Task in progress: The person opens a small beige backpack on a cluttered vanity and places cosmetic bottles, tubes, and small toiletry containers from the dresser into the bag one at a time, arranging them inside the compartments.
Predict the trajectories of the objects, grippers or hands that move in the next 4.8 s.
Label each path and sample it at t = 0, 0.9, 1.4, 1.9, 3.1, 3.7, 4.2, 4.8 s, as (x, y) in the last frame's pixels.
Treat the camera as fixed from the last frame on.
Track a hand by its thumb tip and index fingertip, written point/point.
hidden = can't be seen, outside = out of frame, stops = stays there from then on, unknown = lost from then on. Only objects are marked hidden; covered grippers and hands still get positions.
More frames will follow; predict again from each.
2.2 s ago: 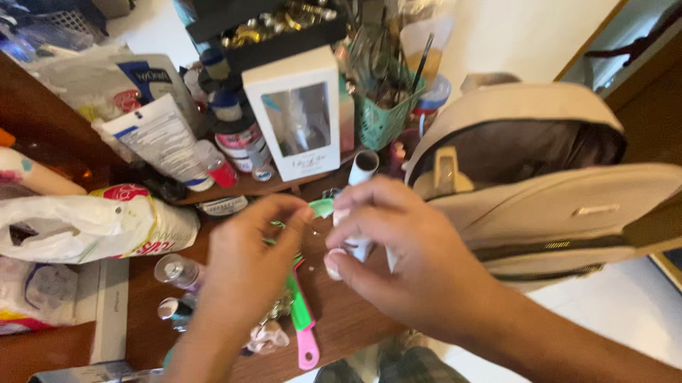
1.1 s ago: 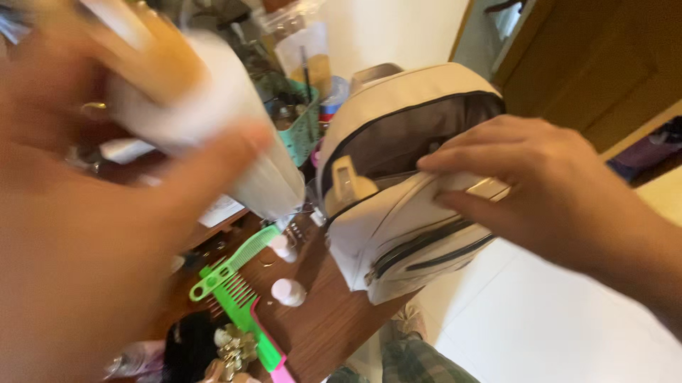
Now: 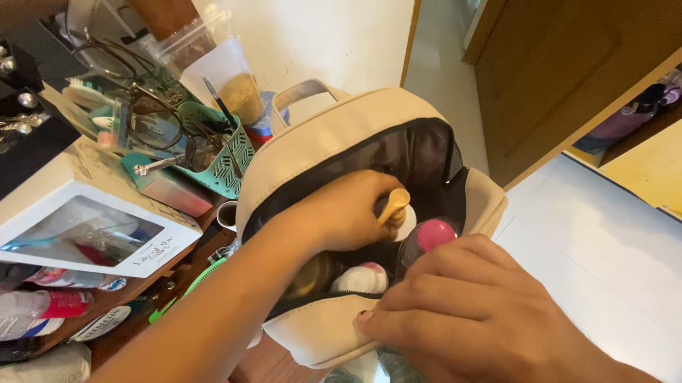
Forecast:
white pump bottle with gold pump: (399, 217) (439, 192) (441, 193) (443, 193) hidden hidden hidden hidden
small beige backpack: (368, 223) (362, 220) (364, 223) (365, 219) (370, 203) stops
left hand: (401, 235)/(407, 204) (427, 204)/(439, 185) (426, 203)/(434, 180) (367, 219)/(370, 222) (137, 357)/(119, 283) outside outside outside
right hand: (392, 337)/(373, 321) (481, 256)/(467, 225) (493, 273)/(482, 244) (491, 257)/(478, 232) outside/(71, 355) outside outside outside

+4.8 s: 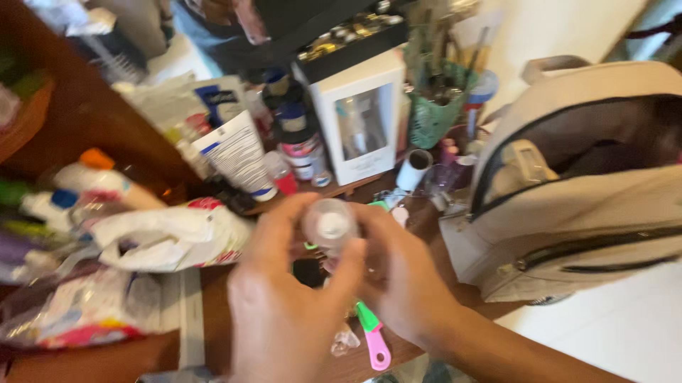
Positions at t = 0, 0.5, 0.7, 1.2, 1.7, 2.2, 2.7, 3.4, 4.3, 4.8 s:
clear spray bottle with pink label: (335, 232) (532, 222) (496, 233) (418, 288) (435, 278) (419, 242) (412, 241) stops
small foundation bottle with pale pink cap: (404, 259) (404, 259) (404, 259) (404, 259) (403, 263) (382, 234) (381, 239) (372, 236) stops
peach satin scrunchie: (344, 340) (344, 340) (344, 340) (344, 340) (344, 340) (344, 340) (344, 340) (338, 332) (323, 253) (268, 244)
metallic flower hair clip: (334, 299) (334, 299) (334, 299) (334, 299) hidden hidden hidden (340, 303) (371, 284) (391, 280)
left hand: (351, 246)/(310, 201) (548, 252)/(516, 198) (516, 259)/(483, 208) (421, 308)/(412, 267) (410, 272)/(417, 238) (393, 237)/(391, 213) (383, 257)/(373, 217) (324, 341)/(317, 306) (297, 249)/(302, 239) (364, 250)/(353, 218)
right hand: (338, 273)/(340, 219) (500, 259)/(521, 208) (477, 272)/(489, 221) (417, 310)/(418, 267) (427, 294)/(433, 265) (417, 259)/(421, 231) (411, 271)/(434, 225) (340, 319)/(329, 284) (371, 305)/(364, 270) (400, 298)/(390, 267)

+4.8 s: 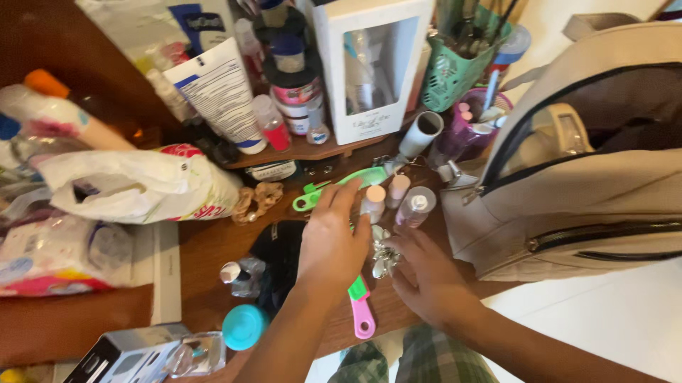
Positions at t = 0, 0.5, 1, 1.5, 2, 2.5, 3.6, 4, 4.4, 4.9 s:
small beige backpack: (581, 165) (581, 165) (581, 165) (589, 189) (594, 195) (609, 196) (624, 172) (655, 176) stops
small foundation bottle with pale pink cap: (373, 203) (374, 186) outside (630, 179) hidden hidden hidden hidden hidden hidden
left hand: (363, 220)/(355, 182) (390, 185)/(378, 160) outside (644, 176)/(658, 165) (617, 192)/(622, 195) (590, 210)/(594, 207) (629, 63)/(642, 40) (451, 199)/(441, 166) (436, 231)/(420, 193) (466, 218)/(429, 183)
right hand: (394, 274)/(387, 241) (479, 239)/(480, 207) outside outside outside outside outside (524, 296)/(531, 270) (471, 265)/(463, 227) (486, 255)/(515, 174)

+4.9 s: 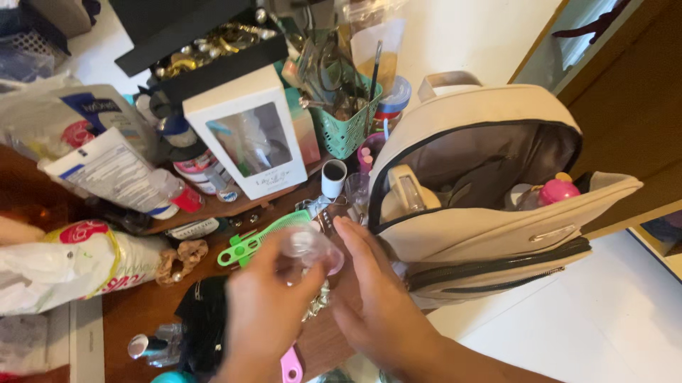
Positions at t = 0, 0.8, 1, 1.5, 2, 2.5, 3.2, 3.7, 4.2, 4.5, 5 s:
clear spray bottle with pink label: (312, 250) (549, 85) (544, 135) (488, 199) hidden hidden hidden hidden hidden hidden hidden
slim concealer tube with pale pink cap: (313, 230) (313, 230) (313, 230) (313, 230) (313, 230) (313, 230) (313, 230) (313, 230) (308, 232) (306, 232) (291, 220)
left hand: (327, 261)/(296, 232) (568, 92)/(551, 15) (553, 146)/(553, 92) (474, 197)/(493, 180) (466, 221)/(469, 216) (454, 225)/(457, 219) (362, 144)/(372, 146) (292, 234)/(275, 202) (307, 237)/(303, 216) (290, 234)/(286, 211) (279, 198)/(289, 198)
right hand: (339, 296)/(343, 223) (552, 243)/(549, 170) (580, 244)/(569, 206) (574, 269)/(570, 234) (584, 290)/(578, 259) (587, 287)/(577, 256) (546, 245)/(545, 212) (323, 299)/(333, 291) (324, 307)/(325, 256) (305, 263)/(312, 225) (289, 248)/(289, 263)

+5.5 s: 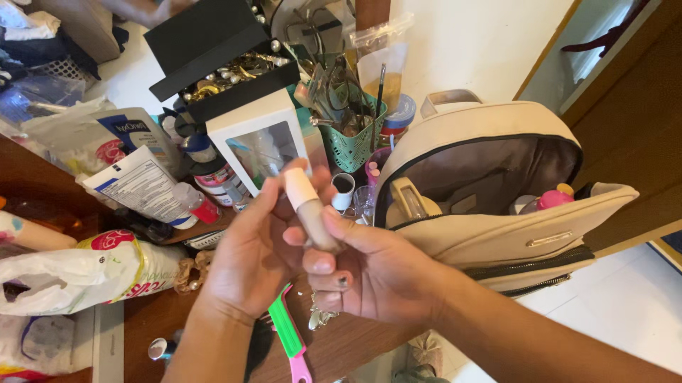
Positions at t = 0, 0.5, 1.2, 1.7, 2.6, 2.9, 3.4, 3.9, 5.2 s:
slim concealer tube with pale pink cap: (310, 210) (310, 212) (322, 220) (306, 226) (292, 195) (301, 200) (315, 233) (403, 134) (458, 161)
left hand: (272, 183)/(304, 167) (272, 187)/(301, 169) (300, 192)/(308, 176) (290, 176)/(264, 223) (259, 174)/(299, 158) (285, 161)/(302, 162) (312, 159)/(318, 164) (427, 103)/(426, 92) (491, 154)/(486, 135)
right hand: (331, 213)/(296, 240) (326, 218)/(311, 250) (325, 247)/(325, 256) (303, 251)/(318, 238) (317, 191)/(292, 232) (295, 217)/(302, 234) (296, 259)/(295, 263) (449, 164)/(431, 154) (503, 209)/(492, 196)

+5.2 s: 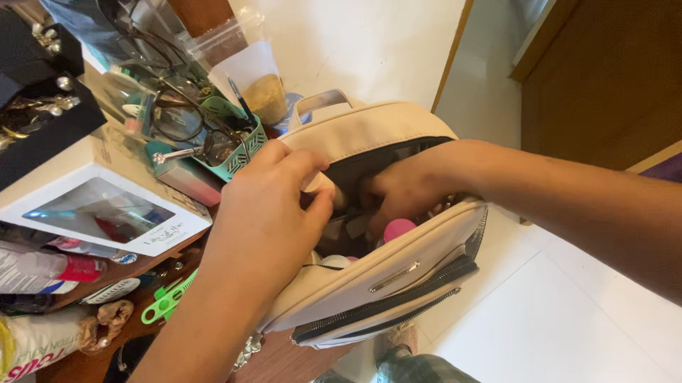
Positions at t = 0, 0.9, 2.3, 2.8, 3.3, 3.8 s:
slim concealer tube with pale pink cap: (323, 188) (373, 202) hidden hidden hidden hidden
left hand: (327, 193)/(322, 168) (373, 208)/(383, 197) (363, 228)/(372, 209) (246, 197)/(251, 232) outside outside
right hand: (371, 244)/(377, 217) (409, 215)/(384, 219) (398, 241)/(382, 215) (355, 210)/(357, 199) outside outside

